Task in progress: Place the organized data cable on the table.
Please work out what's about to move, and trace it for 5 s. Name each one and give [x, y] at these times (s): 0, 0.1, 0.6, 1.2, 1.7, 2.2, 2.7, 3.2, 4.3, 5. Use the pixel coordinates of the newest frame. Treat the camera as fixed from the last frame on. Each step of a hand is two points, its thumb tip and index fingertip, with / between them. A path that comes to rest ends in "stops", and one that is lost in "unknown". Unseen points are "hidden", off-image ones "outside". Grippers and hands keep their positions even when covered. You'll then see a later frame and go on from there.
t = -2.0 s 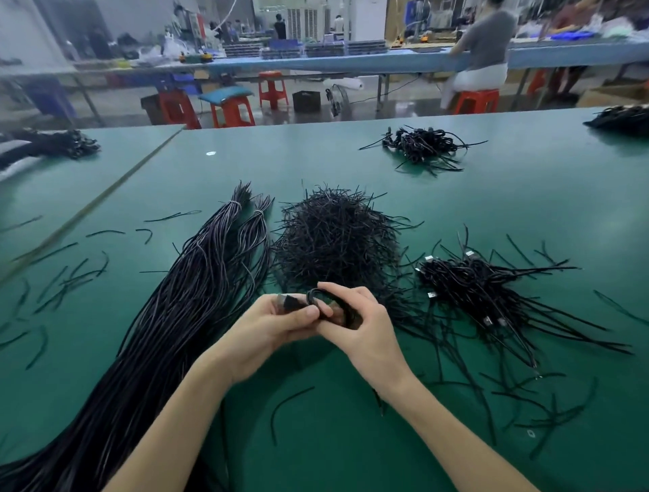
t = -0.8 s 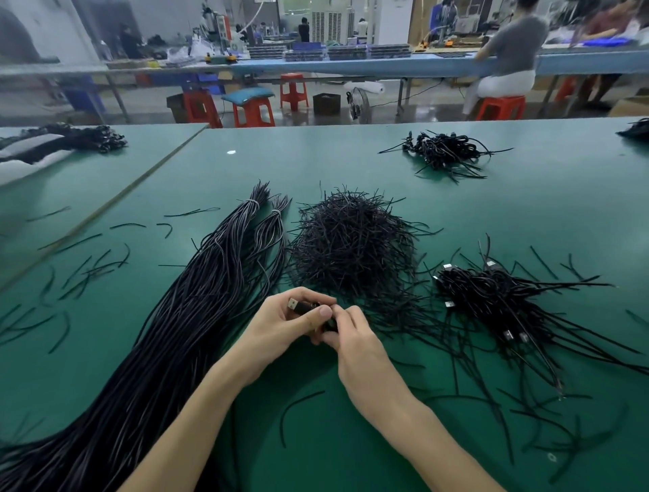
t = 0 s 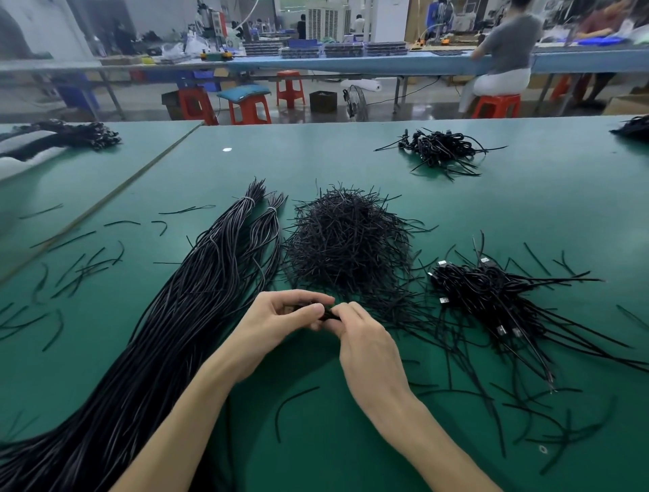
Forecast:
black USB data cable: [327, 313] [325, 314] [331, 320] [280, 274] [294, 285] [295, 284] [270, 269] [274, 267] [325, 294] [322, 295]
black twist tie: hidden hidden hidden hidden hidden [378, 297] [372, 298] [368, 299] [344, 298] [327, 307]
left hand: [320, 308]/[331, 302] [320, 309]/[330, 301] [326, 308]/[321, 327] [266, 268]/[275, 304] [283, 275]/[283, 312] [283, 275]/[289, 310] [258, 269]/[276, 296] [262, 267]/[279, 296] [316, 287]/[312, 325] [309, 282]/[310, 328]
right hand: [327, 315]/[323, 322] [327, 316]/[323, 322] [340, 334]/[334, 332] [393, 300]/[389, 281] [379, 312]/[379, 295] [372, 300]/[374, 292] [381, 302]/[369, 289] [375, 301]/[365, 288] [348, 298]/[360, 297] [330, 311]/[336, 309]

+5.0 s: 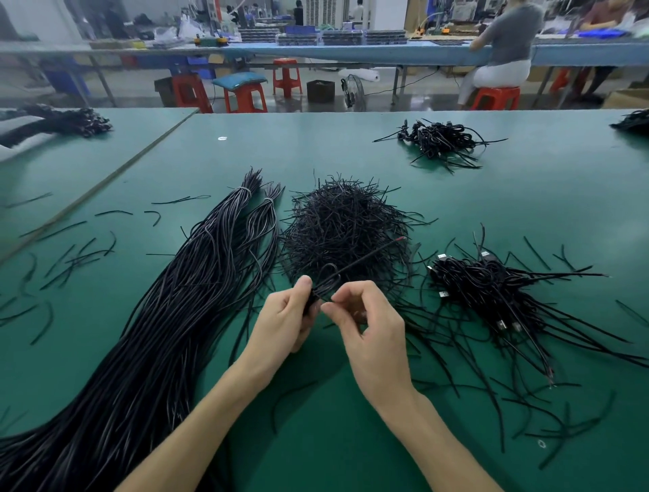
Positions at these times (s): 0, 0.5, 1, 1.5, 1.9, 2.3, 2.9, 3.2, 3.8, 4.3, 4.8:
black USB data cable: [320, 287] [315, 294] [326, 305] [317, 296] [323, 300] [322, 298] [329, 301] [324, 317] [340, 297] [334, 297] [333, 298]
black twist tie: [326, 300] [313, 304] [318, 308] [313, 304] [318, 306] [325, 300] [332, 303] [331, 312] [338, 302] stops
left hand: [307, 274]/[307, 321] [303, 275]/[294, 320] [315, 281]/[321, 328] [303, 277]/[295, 320] [311, 280]/[302, 326] [309, 276]/[325, 294] [319, 289]/[337, 278] [328, 310]/[343, 263] [332, 292]/[296, 315] [327, 291]/[298, 327] [321, 301]/[333, 269]
right hand: [328, 304]/[335, 302] [309, 315]/[320, 285] [302, 320]/[310, 298] [310, 310]/[315, 310] [324, 307]/[322, 309] [337, 297]/[335, 306] [348, 303]/[350, 317] [348, 307]/[350, 319] [356, 311]/[339, 306] [357, 308]/[350, 314] [355, 312]/[352, 316]

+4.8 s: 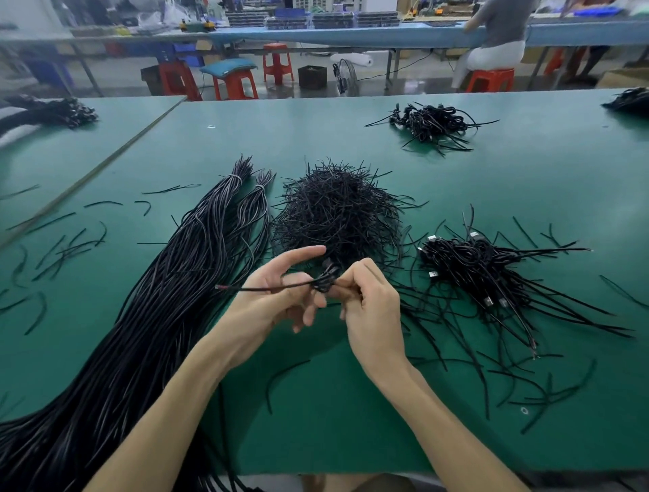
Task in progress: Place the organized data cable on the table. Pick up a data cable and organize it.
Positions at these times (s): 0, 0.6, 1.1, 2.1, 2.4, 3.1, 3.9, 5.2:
black USB data cable: [324, 280] [309, 304] [315, 294] [335, 281] [321, 276] [357, 281] [452, 251] [470, 255]
black twist tie: [329, 285] [317, 298] [323, 289] hidden hidden hidden hidden hidden
left hand: [312, 283]/[324, 253] [316, 271]/[309, 314] [309, 273]/[318, 255] [331, 283]/[333, 271] [328, 273]/[320, 271] [364, 272]/[375, 296] [208, 298]/[206, 294] [289, 332]/[278, 362]
right hand: [347, 294]/[343, 297] [339, 291]/[336, 301] [346, 289]/[344, 297] [351, 289]/[349, 295] [344, 284]/[343, 291] [372, 289]/[374, 260] [437, 257]/[454, 240] [359, 298]/[351, 272]

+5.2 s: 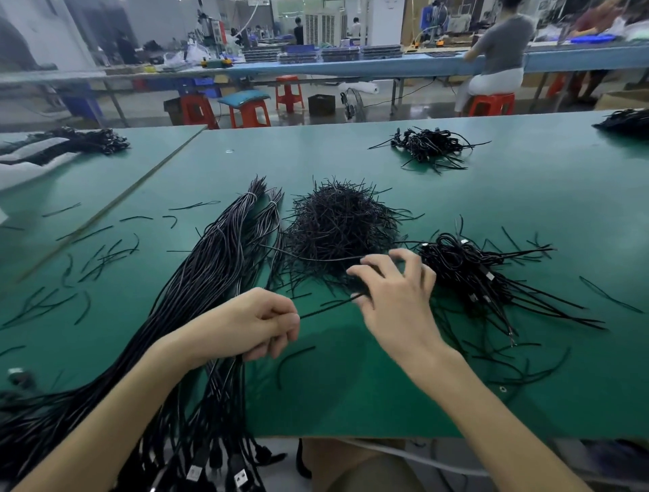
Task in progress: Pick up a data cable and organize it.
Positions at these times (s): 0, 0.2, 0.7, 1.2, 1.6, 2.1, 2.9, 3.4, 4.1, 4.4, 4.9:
black USB data cable: [330, 306] [304, 313] [271, 332] [255, 320] [290, 288] [342, 258] [320, 277] [313, 260] [300, 276] [311, 308] [348, 300]
left hand: [297, 317]/[287, 342] [300, 316]/[293, 337] [273, 369]/[270, 389] [267, 366]/[267, 399] [277, 306]/[288, 337] [301, 307]/[300, 333] [301, 264]/[305, 264] [263, 228]/[274, 228] [242, 237]/[247, 236] [300, 271]/[301, 306] [343, 310]/[365, 330]
right hand: [357, 291]/[350, 270] [310, 331]/[295, 305] [310, 305]/[297, 313] [268, 309]/[269, 307] [299, 298]/[306, 316] [384, 241]/[371, 266] [325, 305]/[334, 302] [313, 315]/[319, 323] [318, 314]/[321, 325] [328, 301]/[330, 313] [385, 276]/[371, 286]

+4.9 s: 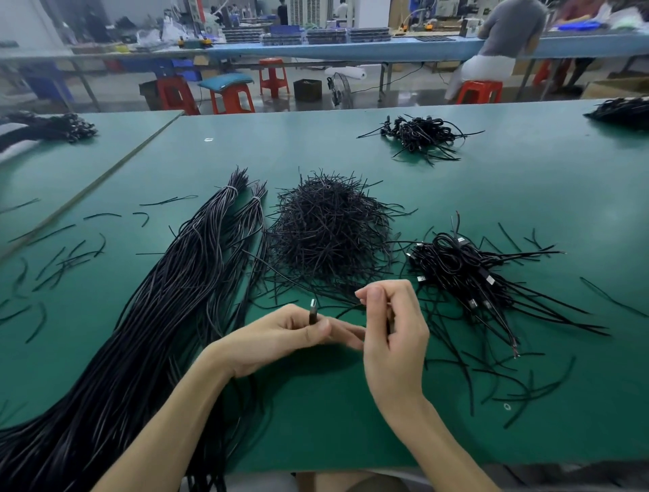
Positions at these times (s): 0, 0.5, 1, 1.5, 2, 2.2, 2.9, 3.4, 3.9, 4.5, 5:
black USB data cable: [340, 312] [334, 291] [323, 298] [288, 314] [314, 350] [323, 351] [331, 303] [317, 299] [288, 327] [313, 300] [297, 304]
left hand: [333, 324]/[358, 344] [338, 306]/[349, 267] [321, 289]/[344, 273] [260, 246]/[257, 285] [326, 362]/[310, 410] [332, 367]/[340, 409] [337, 310]/[350, 295] [330, 297]/[346, 278] [286, 262]/[276, 306] [336, 308]/[349, 290] [301, 271]/[333, 283]
right hand: [381, 287]/[366, 298] [371, 286]/[362, 286] [341, 299]/[332, 312] [308, 314]/[335, 346] [352, 298]/[351, 337] [360, 292]/[341, 320] [380, 283]/[361, 295] [339, 296]/[325, 309] [316, 310]/[337, 338] [346, 301]/[331, 312] [311, 318]/[319, 316]

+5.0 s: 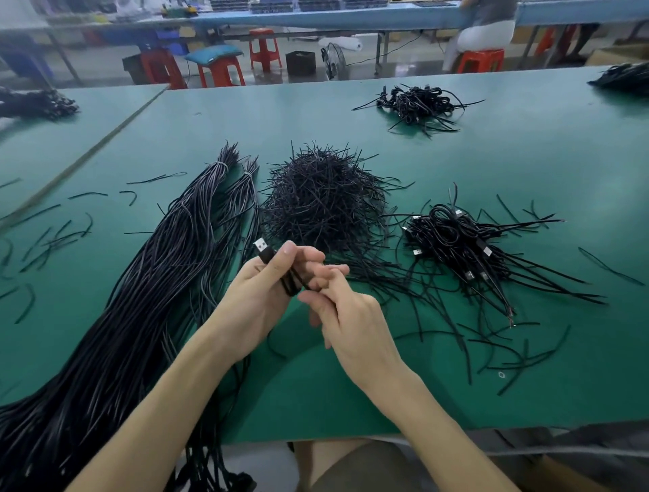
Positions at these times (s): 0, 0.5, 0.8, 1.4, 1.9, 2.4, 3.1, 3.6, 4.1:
black USB data cable: [289, 277] [288, 283] [282, 271] [298, 302] [307, 283] [304, 278] [305, 278] [308, 285] [306, 279]
left hand: [292, 244]/[326, 256] [285, 236]/[290, 269] [295, 243]/[300, 275] [307, 272]/[334, 298] [303, 270]/[308, 293] [300, 270]/[308, 288] [311, 293]/[310, 282] [315, 286]/[311, 276] [308, 284]/[310, 265]
right hand: [304, 291]/[312, 289] [303, 284]/[326, 282] [300, 301]/[307, 259] [291, 316]/[293, 276] [290, 302]/[311, 263] [298, 296]/[313, 254] [307, 297]/[312, 255] [332, 303]/[314, 286] [317, 291]/[314, 266]

